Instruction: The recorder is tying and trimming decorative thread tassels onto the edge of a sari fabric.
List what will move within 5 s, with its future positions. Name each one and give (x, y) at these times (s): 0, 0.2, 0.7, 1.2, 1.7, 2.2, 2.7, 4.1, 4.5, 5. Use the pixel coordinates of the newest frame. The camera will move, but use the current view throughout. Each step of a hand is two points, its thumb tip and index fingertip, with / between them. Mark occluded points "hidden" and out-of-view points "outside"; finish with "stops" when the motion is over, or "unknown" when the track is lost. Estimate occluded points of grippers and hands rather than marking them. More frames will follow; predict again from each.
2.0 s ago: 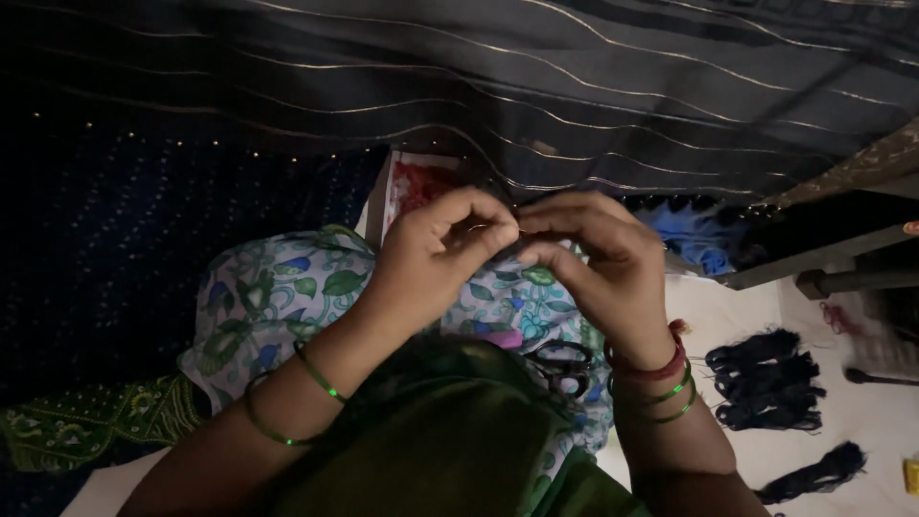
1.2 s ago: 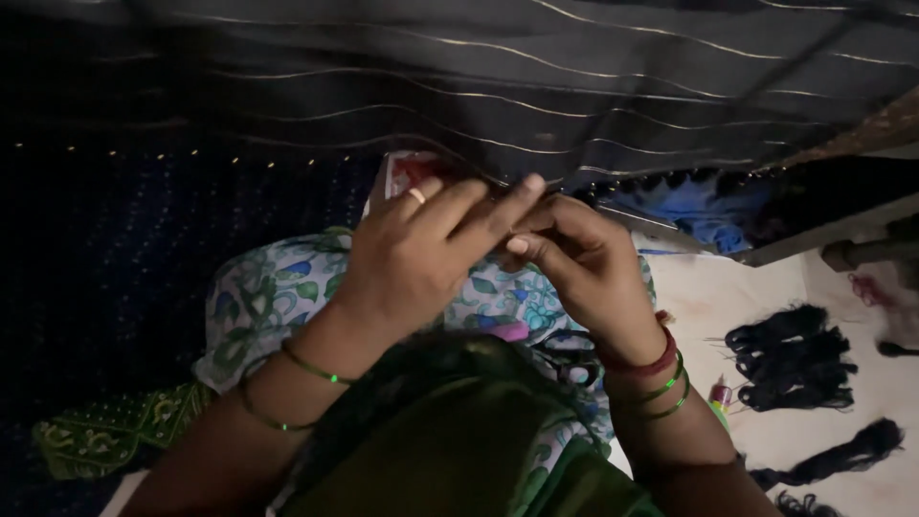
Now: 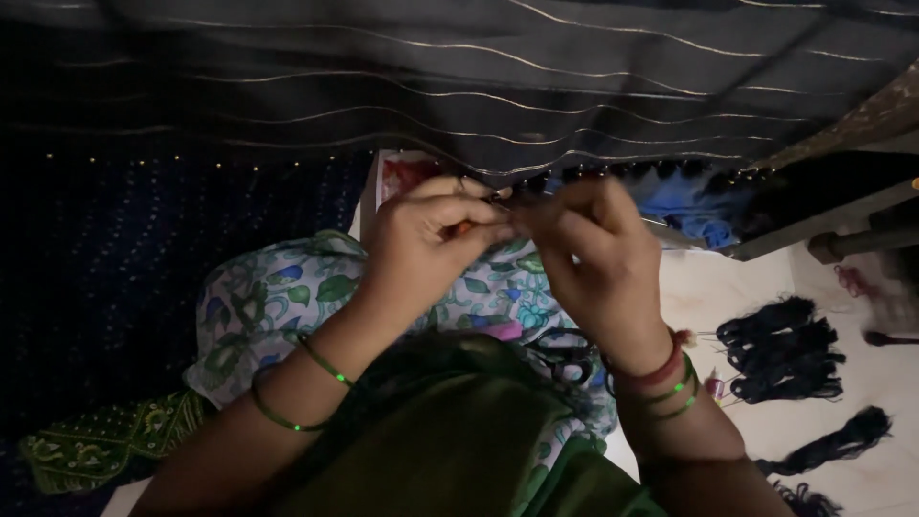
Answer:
black-handled scissors: (553, 355) (553, 355) (553, 355) (553, 355) (553, 355) (581, 383) (596, 398) (629, 314) (652, 293) (607, 225)
black sari with gold stripes: (488, 86) (489, 81) (482, 79) (502, 83) (495, 87) (504, 95) (505, 91) (486, 60) (500, 74) (494, 50)
dark tassel thread bundle: hidden (506, 227) (496, 182) (515, 229) (497, 241) (497, 207) (491, 176) (476, 153) (512, 171) (495, 178)
left hand: (503, 228)/(504, 214) (501, 219)/(504, 211) (496, 218)/(495, 208) (509, 223)/(498, 217) (464, 203)/(458, 214) (478, 233)/(476, 227) (485, 205)/(477, 202) (487, 151)/(485, 136) (508, 180)/(517, 182) (502, 193)/(514, 199)
right hand: (531, 230)/(523, 214) (525, 211)/(525, 183) (522, 218)/(515, 198) (549, 217)/(556, 213) (527, 220)/(541, 223) (527, 318)/(516, 303) (627, 428)/(626, 399) (639, 386)/(644, 373) (663, 370)/(682, 342) (630, 306)/(657, 262)

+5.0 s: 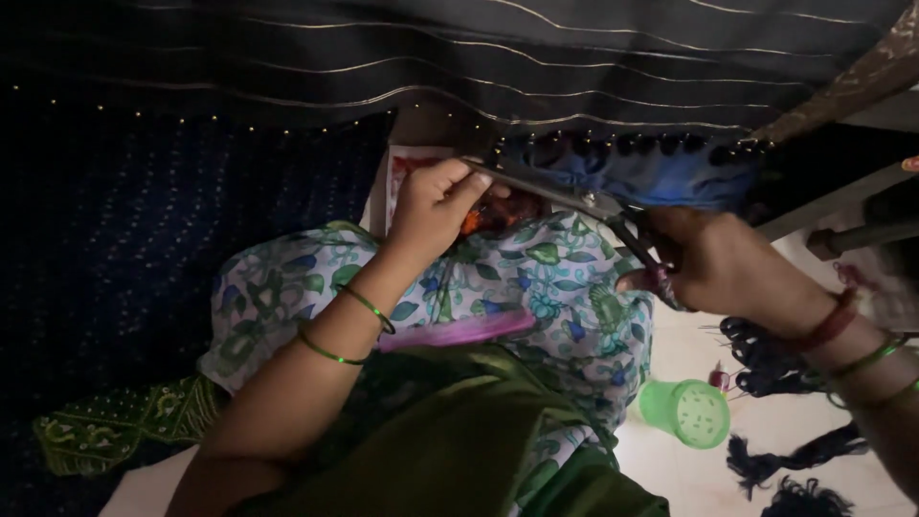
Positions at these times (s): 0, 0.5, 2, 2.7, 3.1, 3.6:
black-handled scissors: (596, 205) (591, 213) (571, 323) (566, 321) (568, 322) (539, 298)
dark tassel thread bundle: (481, 161) (470, 176) hidden hidden hidden hidden
left hand: (488, 176)/(500, 182) (487, 188)/(489, 177) (414, 178)/(405, 181) (419, 234)/(405, 232) (487, 213)/(472, 209) (436, 242)/(426, 239)
right hand: (621, 286)/(647, 240) (627, 278)/(646, 256) (585, 377)/(589, 364) (579, 372)/(587, 362) (578, 374)/(588, 363) (553, 355)/(565, 343)

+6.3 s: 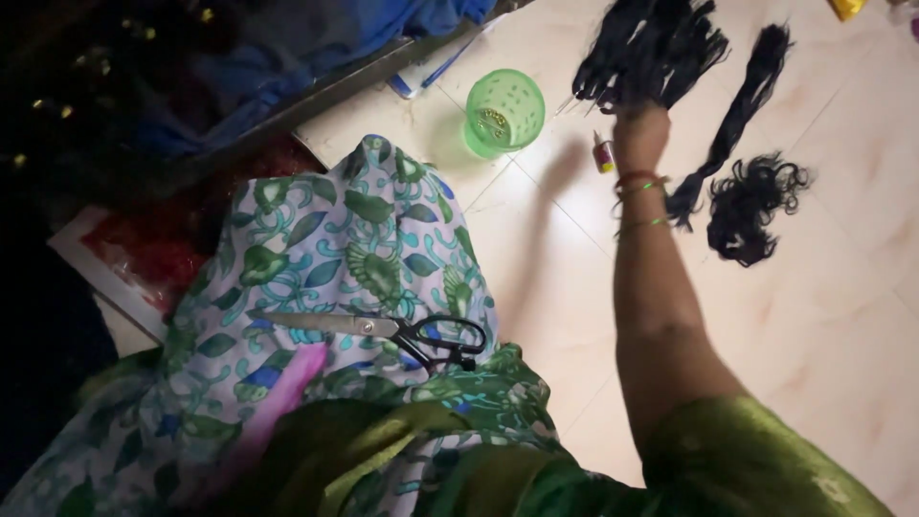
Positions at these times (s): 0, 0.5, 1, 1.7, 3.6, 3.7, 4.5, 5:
pink comb: (280, 402) (280, 402) (280, 402) (280, 402) (246, 492) (254, 489) (390, 246) (477, 171)
dark thread bundle with needle: hidden hidden (763, 74) (217, 421) hidden (35, 420) (379, 319) (374, 308)
right hand: (616, 110)/(621, 109) (628, 149)/(636, 147) (766, 96)/(761, 107) (201, 357)/(210, 314) (303, 448)/(273, 445) (350, 429)/(324, 415) (468, 281)/(467, 258) (484, 249)/(485, 242)

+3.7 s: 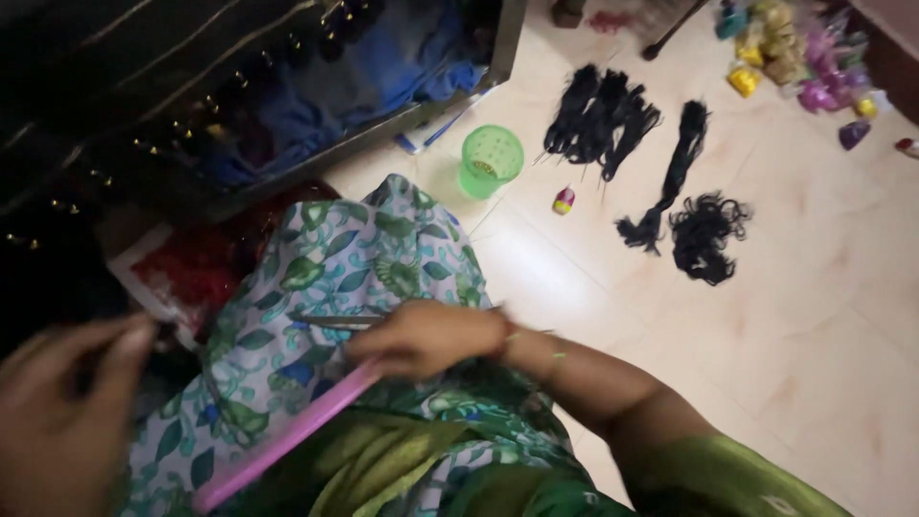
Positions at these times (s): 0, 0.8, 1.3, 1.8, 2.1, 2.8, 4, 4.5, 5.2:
pink comb: (292, 435) (394, 246) (465, 176) (450, 182) (411, 218) (399, 254) (135, 496) stops
dark thread bundle with needle: (89, 373) (390, 304) (387, 291) (382, 287) (377, 298) (374, 295) (65, 362) (56, 248) (6, 266)
left hand: (143, 339)/(136, 333) (329, 347)/(336, 342) (323, 362)/(329, 359) (314, 370)/(319, 368) (313, 375)/(319, 371) (309, 386)/(313, 380) outside/(11, 292) (182, 306)/(210, 302) (57, 282)/outside
right hand: (376, 381)/(352, 370) (467, 271)/(465, 249) (480, 239)/(479, 234) (469, 250)/(468, 235) (468, 256)/(466, 243) (477, 258)/(470, 244) (101, 306)/(64, 262) outside outside

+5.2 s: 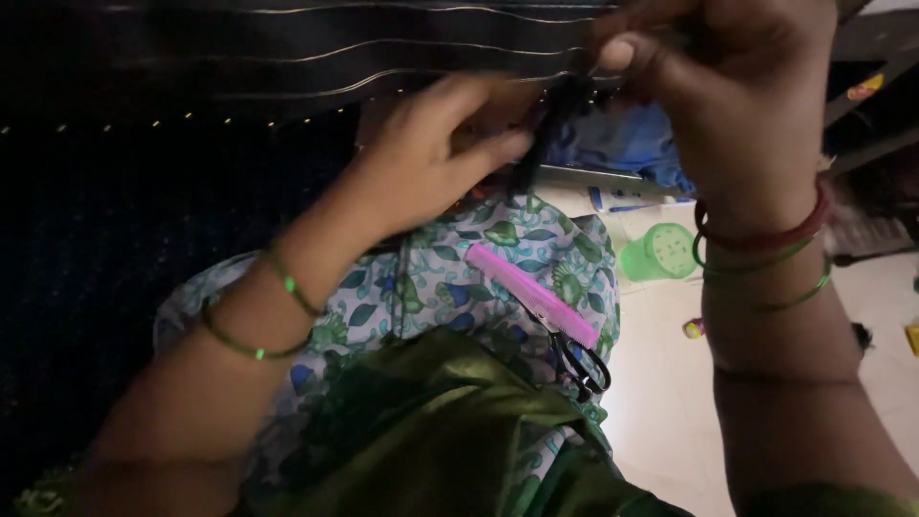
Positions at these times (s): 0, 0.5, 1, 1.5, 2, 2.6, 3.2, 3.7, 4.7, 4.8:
dark thread bundle with needle: (551, 122) (515, 168) (507, 180) (635, 189) (589, 179) (502, 210) (501, 196) (499, 193) stops
black sari with gold stripes: (388, 46) (388, 46) (388, 46) (388, 46) (388, 46) (434, 72) (432, 83) stops
left hand: (522, 145)/(518, 83) (561, 100)/(544, 83) (530, 123)/(518, 110) (487, 266)/(463, 274) (453, 145)/(457, 139) (487, 199)/(490, 190) (480, 212)/(481, 207) (478, 211)/(484, 212) stops
right hand: (612, 45)/(629, 40) (582, 52)/(601, 37) (548, 92)/(562, 81) (882, 48)/(810, 84) (655, 113)/(657, 97) (525, 199)/(502, 177) (539, 192)/(511, 177) (526, 186)/(511, 178) stops

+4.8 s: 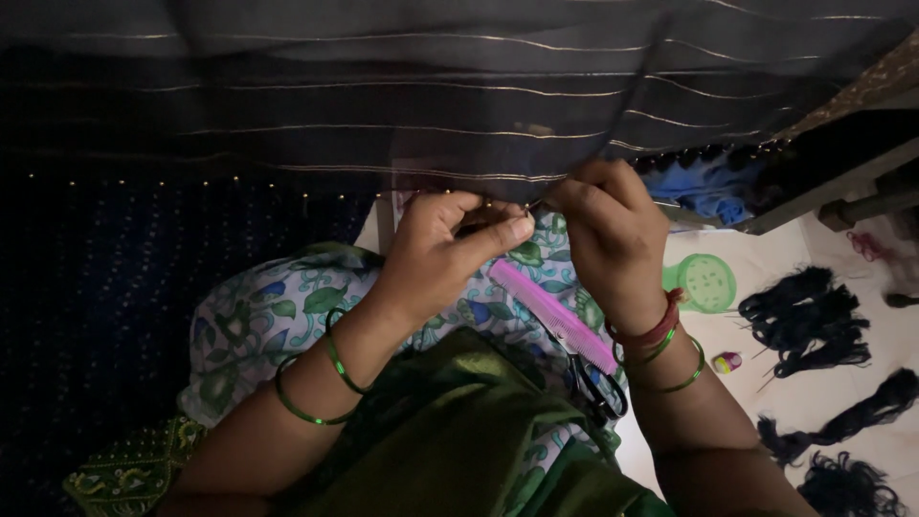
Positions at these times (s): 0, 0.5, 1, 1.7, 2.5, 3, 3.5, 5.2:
dark thread bundle with needle: (541, 204) hidden hidden hidden (535, 243) (574, 215) (524, 229) (682, 233)
black sari with gold stripes: (474, 93) (469, 95) (465, 96) (464, 95) (460, 90) (461, 93) (451, 85) (468, 88)
left hand: (525, 226)/(528, 230) (524, 228)/(524, 226) (525, 232)/(525, 229) (523, 232)/(523, 225) (532, 198)/(566, 211) (544, 209)/(559, 224) (543, 172)/(563, 180) (531, 218)/(543, 202)
right hand: (566, 200)/(554, 192) (563, 208)/(546, 200) (564, 205)/(551, 199) (559, 221)/(542, 211) (579, 211)/(588, 198) (603, 190)/(620, 193) (609, 173)/(616, 167) unknown

